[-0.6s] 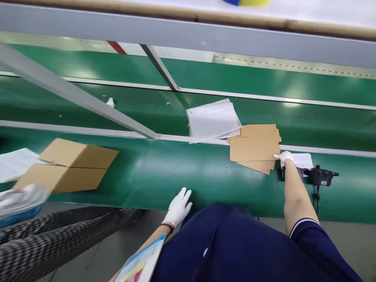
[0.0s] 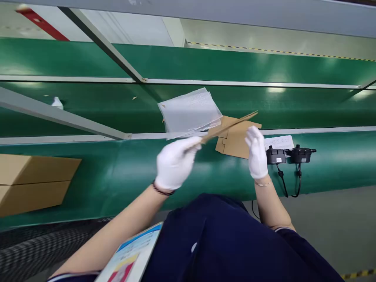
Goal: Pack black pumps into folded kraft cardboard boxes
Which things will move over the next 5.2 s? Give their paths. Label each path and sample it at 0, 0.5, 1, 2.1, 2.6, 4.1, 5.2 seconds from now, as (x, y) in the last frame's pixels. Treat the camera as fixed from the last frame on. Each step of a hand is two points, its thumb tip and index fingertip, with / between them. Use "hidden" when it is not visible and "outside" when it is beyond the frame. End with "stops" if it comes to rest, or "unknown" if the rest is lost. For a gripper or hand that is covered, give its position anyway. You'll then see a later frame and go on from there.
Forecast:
larger kraft cardboard box: (226, 128) (121, 168) (166, 167) (182, 191) (167, 162) (143, 156) (143, 156)
smaller kraft cardboard box: (236, 141) (236, 141) (236, 141) (236, 141) (236, 141) (236, 138) (209, 169)
right hand: (252, 140)/(250, 129) (166, 227)/(147, 197) (197, 155)/(208, 135) (187, 185)/(188, 175) (218, 146)/(213, 139) (241, 154)/(258, 140) (232, 159)/(231, 157)

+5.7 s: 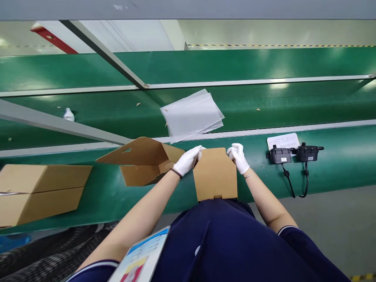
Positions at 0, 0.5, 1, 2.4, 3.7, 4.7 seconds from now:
smaller kraft cardboard box: (215, 174) (217, 170) (215, 178) (181, 155) (210, 142) (191, 156)
stack of bubble wrap bags: (192, 115) (192, 115) (192, 115) (192, 115) (192, 115) (179, 120)
left hand: (201, 148)/(204, 154) (208, 158)/(210, 154) (208, 170)/(210, 160) (145, 163)/(152, 154) (196, 172)/(185, 156) (175, 186)/(170, 179)
right hand: (232, 149)/(228, 150) (226, 162)/(225, 147) (220, 170)/(217, 162) (230, 162)/(228, 149) (220, 155)/(225, 137) (203, 133)/(202, 124)

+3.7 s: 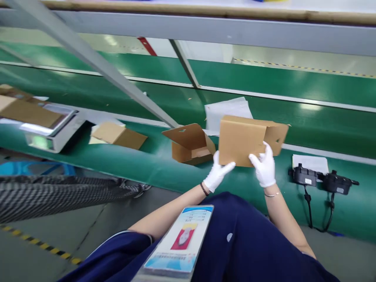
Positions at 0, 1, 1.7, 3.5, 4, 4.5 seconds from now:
smaller kraft cardboard box: (248, 141) (226, 149) stops
stack of bubble wrap bags: (228, 110) (220, 117) (275, 102) hidden outside (350, 113)
left hand: (231, 163)/(223, 148) (205, 171)/(203, 164) (199, 167)/(194, 156) (254, 210)/(257, 189) (251, 209)/(257, 189) (254, 203)/(253, 185)
right hand: (255, 155)/(262, 141) (236, 134)/(236, 126) (288, 110)/(290, 111) unknown

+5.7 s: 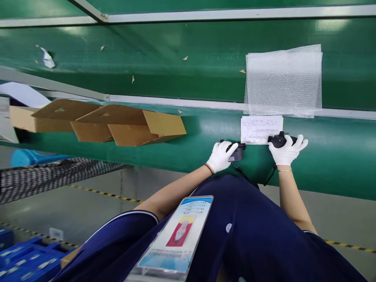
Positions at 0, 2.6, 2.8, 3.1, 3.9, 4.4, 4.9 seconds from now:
printed paper forms: (261, 129) (269, 124) (249, 125) (197, 129) (130, 170) (126, 176) (130, 185)
black pump with cable: (234, 152) (226, 157) stops
black pump with cable: (280, 141) hidden (280, 156) (268, 143) (264, 146) (256, 155) (227, 191)
left hand: (230, 156)/(237, 145) (260, 124)/(260, 119) unknown

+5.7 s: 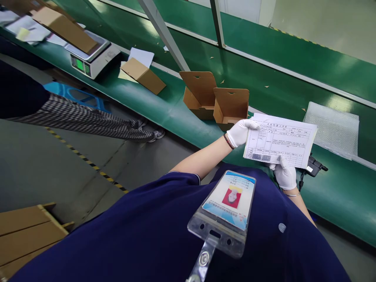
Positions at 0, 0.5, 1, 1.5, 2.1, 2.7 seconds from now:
printed paper forms: (280, 141) (294, 139) (291, 138) (293, 138) (291, 134) (292, 128)
left hand: (258, 129)/(266, 123) (266, 136)/(275, 127) (267, 146)/(275, 138) (271, 147)/(278, 140) (268, 143)/(276, 135) (269, 136)/(275, 130)
right hand: (282, 157)/(274, 162) (292, 154)/(284, 158) (292, 152)/(284, 156) (293, 154)/(284, 160) (300, 153)/(291, 151) (305, 149)/(299, 145)

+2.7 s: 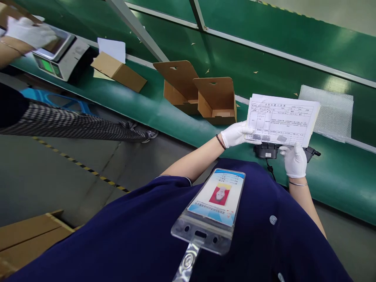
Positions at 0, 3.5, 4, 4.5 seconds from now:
printed paper forms: (282, 121) (263, 125) stops
black pump with cable: (267, 150) (267, 150) (274, 165) (280, 165)
left hand: (255, 132)/(263, 123) (269, 187)/(271, 188) (267, 175)/(276, 169) (281, 171)/(279, 168)

